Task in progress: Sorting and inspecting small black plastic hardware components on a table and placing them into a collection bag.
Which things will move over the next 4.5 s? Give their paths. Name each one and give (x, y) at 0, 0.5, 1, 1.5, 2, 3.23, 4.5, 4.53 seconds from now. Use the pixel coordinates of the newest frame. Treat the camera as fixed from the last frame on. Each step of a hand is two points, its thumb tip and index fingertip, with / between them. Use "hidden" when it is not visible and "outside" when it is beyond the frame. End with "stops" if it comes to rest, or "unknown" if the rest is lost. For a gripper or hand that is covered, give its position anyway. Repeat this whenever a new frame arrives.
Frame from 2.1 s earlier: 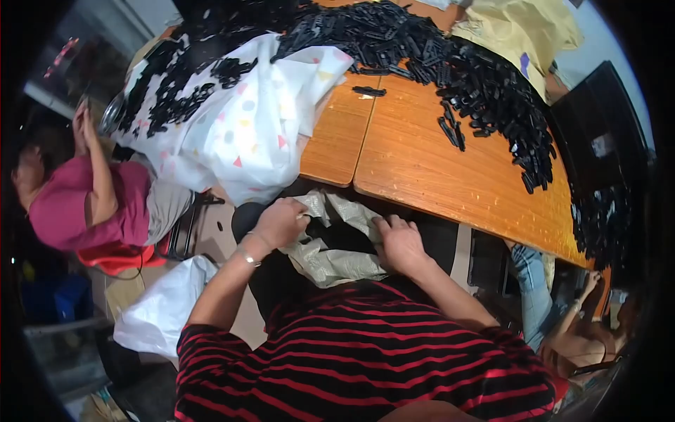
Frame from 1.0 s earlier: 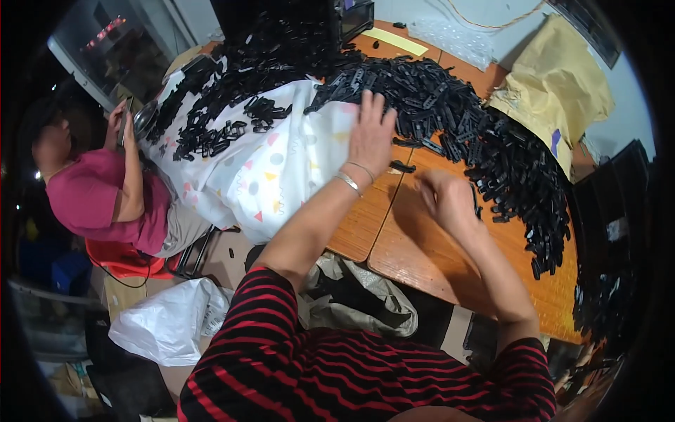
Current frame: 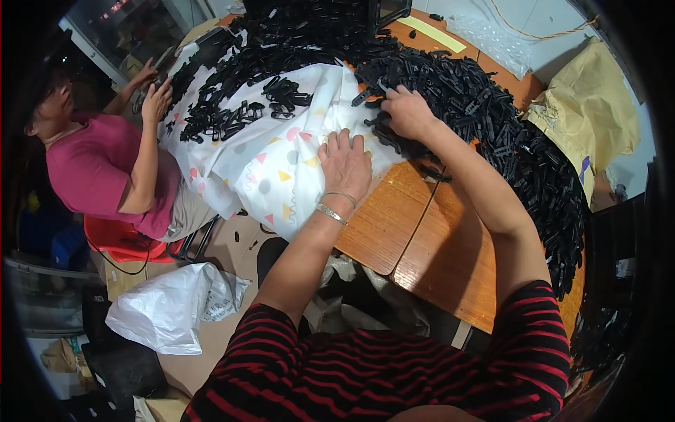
white patterned cloth: (274, 160) (280, 157) (280, 156) (286, 149) (295, 141) hidden (293, 145) (293, 144)
pile of long black plastic parts: (438, 97) (434, 115) (444, 122) (452, 136) (446, 129) (435, 150) (448, 159) (449, 158)
right hand: (394, 119)/(389, 111) (396, 108)/(406, 103) (369, 87)/(370, 81) (422, 142)/(428, 135) (375, 77)/(370, 70) (390, 62)/(397, 55) (377, 119)/(379, 107) (381, 121)/(383, 109)

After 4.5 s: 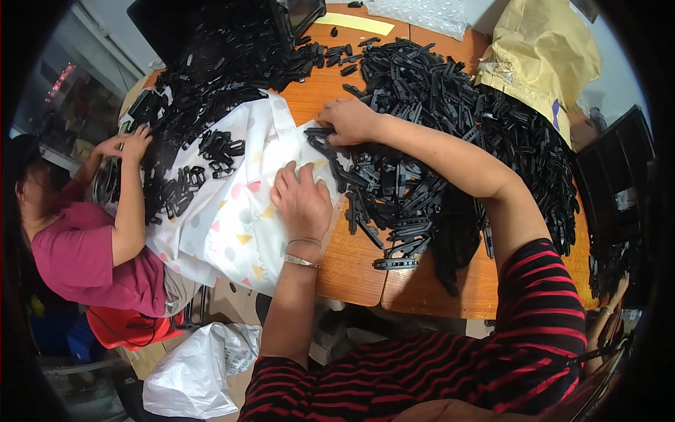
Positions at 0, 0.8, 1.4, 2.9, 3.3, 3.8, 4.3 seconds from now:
white patterned cloth: (245, 200) (250, 192) (248, 190) (258, 216) stops
pile of long black plastic parts: (411, 153) (408, 163) (404, 163) (410, 131) (416, 133) (419, 142) (419, 142)
long black plastic clip: hidden hidden hidden (460, 298) (460, 298) (460, 298) (450, 285)
left hand: (320, 182)/(311, 164) (322, 188)/(313, 167) (321, 189)/(312, 167) (407, 229)/(412, 185) (421, 226)/(421, 193) (428, 317)/(431, 307) (442, 269)/(444, 250)
right hand: (328, 139)/(327, 125) (350, 71)/(347, 68) (352, 61)/(353, 56) (430, 216)/(436, 204) (459, 215)/(467, 205) (433, 317)/(433, 309) (480, 220)/(492, 212)

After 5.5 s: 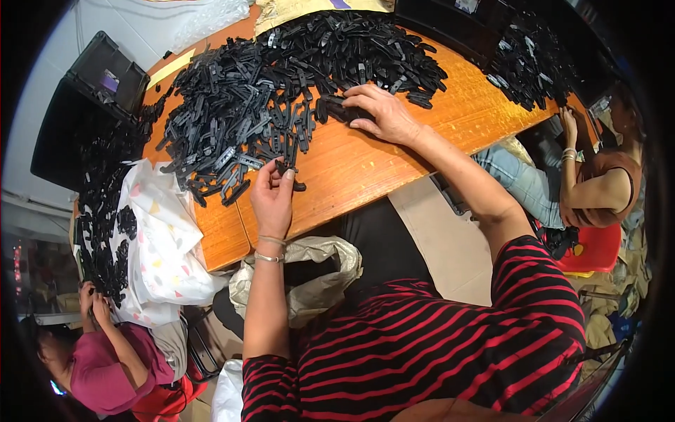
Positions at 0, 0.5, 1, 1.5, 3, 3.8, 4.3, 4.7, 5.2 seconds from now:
short black plastic lever: hidden (328, 131) (333, 136) (343, 147) hidden hidden hidden hidden hidden
long black plastic clip: hidden hidden (236, 194) (236, 194) (236, 194) (243, 191) (261, 215) (259, 213) (267, 222)
short black plastic lever: hidden hidden hidden hidden hidden (321, 145) (279, 203) (274, 202) (278, 216)
left hand: (290, 170)/(283, 158) (286, 173)/(278, 160) (279, 175)/(275, 158) (286, 185)/(279, 168) (290, 274)/(288, 267) (245, 199)/(238, 193) (270, 214)/(264, 200) (267, 212)/(256, 193) (276, 225)/(260, 205)
right hand: (354, 122)/(347, 103) (346, 127)/(344, 117) (337, 156)/(337, 146) (348, 151)/(348, 139) (312, 218)/(311, 205) (319, 153)/(322, 146) (282, 213)/(281, 202) (283, 210)/(273, 196) (283, 221)/(279, 202)

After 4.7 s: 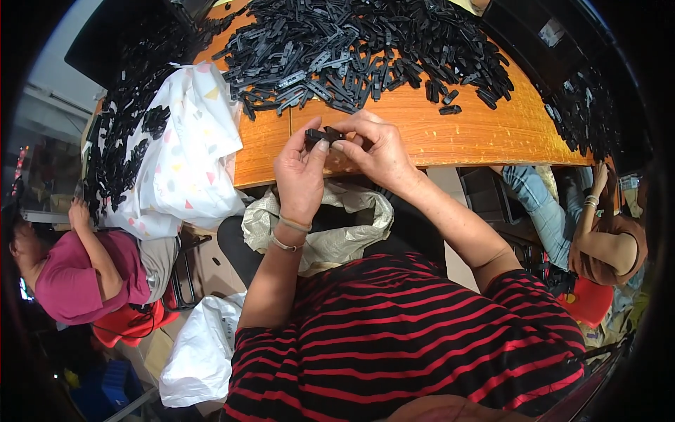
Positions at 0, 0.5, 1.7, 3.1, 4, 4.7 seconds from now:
short black plastic lever: (334, 134) (336, 147) hidden hidden hidden hidden
long black plastic clip: hidden hidden (348, 111) (348, 133) (333, 153) hidden
short black plastic lever: (450, 110) (450, 110) (446, 110) (368, 120) (350, 151) hidden
left hand: (325, 141)/(317, 120) (333, 154)/(324, 129) (344, 112)/(347, 100) (352, 137)/(345, 118) (345, 156)/(341, 142) (320, 112)/(323, 103)
right hand: (340, 145)/(336, 128) (336, 156)/(341, 134) (443, 116)/(443, 105) (364, 132)/(367, 119) (343, 167)/(350, 147) (437, 92)/(432, 83)

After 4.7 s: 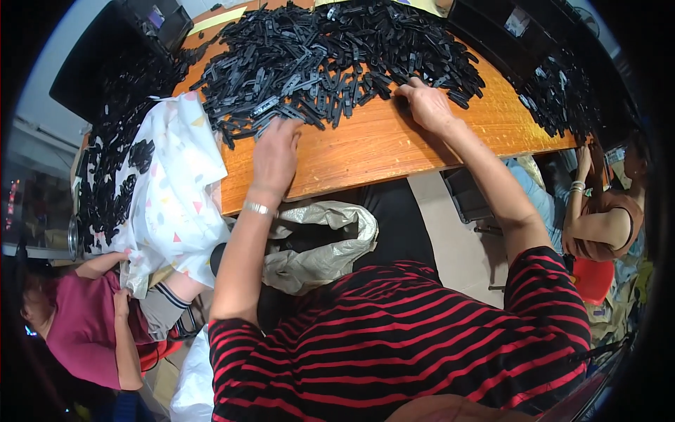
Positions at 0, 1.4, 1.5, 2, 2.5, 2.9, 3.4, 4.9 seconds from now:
long black plastic clip: hidden (302, 141) (302, 141) (301, 150) (293, 180) hidden hidden hidden
short black plastic lever: (402, 100) (320, 140) (319, 139) (311, 148) (297, 179) hidden hidden hidden
long black plastic clip: hidden hidden hidden hidden hidden hidden (294, 119) (304, 146)
short black plastic lever: hidden (380, 110) (380, 110) (380, 110) (380, 110) (381, 108) (363, 120) (315, 145)
left hand: (295, 135)/(297, 126) (312, 147)/(302, 133) (312, 147)/(302, 132) (316, 154)/(303, 139) (310, 183)/(305, 175) (284, 139)/(286, 127) (289, 121)/(291, 112) (319, 151)/(312, 134)
right hand: (407, 100)/(402, 92) (325, 151)/(324, 135) (324, 150)/(322, 134) (321, 158)/(317, 135) (309, 198)/(318, 181) (380, 115)/(384, 104) (366, 129)/(365, 119) (322, 152)/(320, 133)

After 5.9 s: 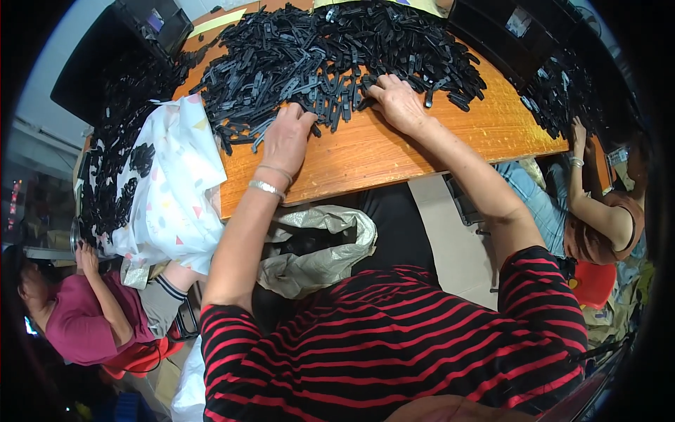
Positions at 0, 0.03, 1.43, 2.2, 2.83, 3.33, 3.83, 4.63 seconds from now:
long black plastic clip: (313, 127) (314, 126) (301, 137) (298, 188) hidden hidden hidden hidden
short black plastic lever: (366, 103) (367, 103) (317, 141) (303, 186) hidden hidden hidden hidden
long black plastic clip: hidden hidden hidden hidden (273, 131) (291, 134) (302, 143) (292, 159)
short black plastic lever: hidden hidden hidden hidden (379, 103) (364, 97) (320, 141) (304, 158)
left hand: (305, 126)/(308, 115) (304, 125)/(309, 116) (313, 143)/(304, 128) (311, 188)/(309, 190) (271, 136)/(264, 132) (292, 139)/(286, 126) (312, 150)/(303, 134) (307, 161)/(297, 144)
right hand: (374, 101)/(372, 93) (374, 102)/(373, 94) (324, 147)/(317, 130) (322, 200)/(322, 183) (385, 106)/(381, 96) (365, 105)/(358, 88) (322, 149)/(321, 134) (304, 168)/(308, 150)

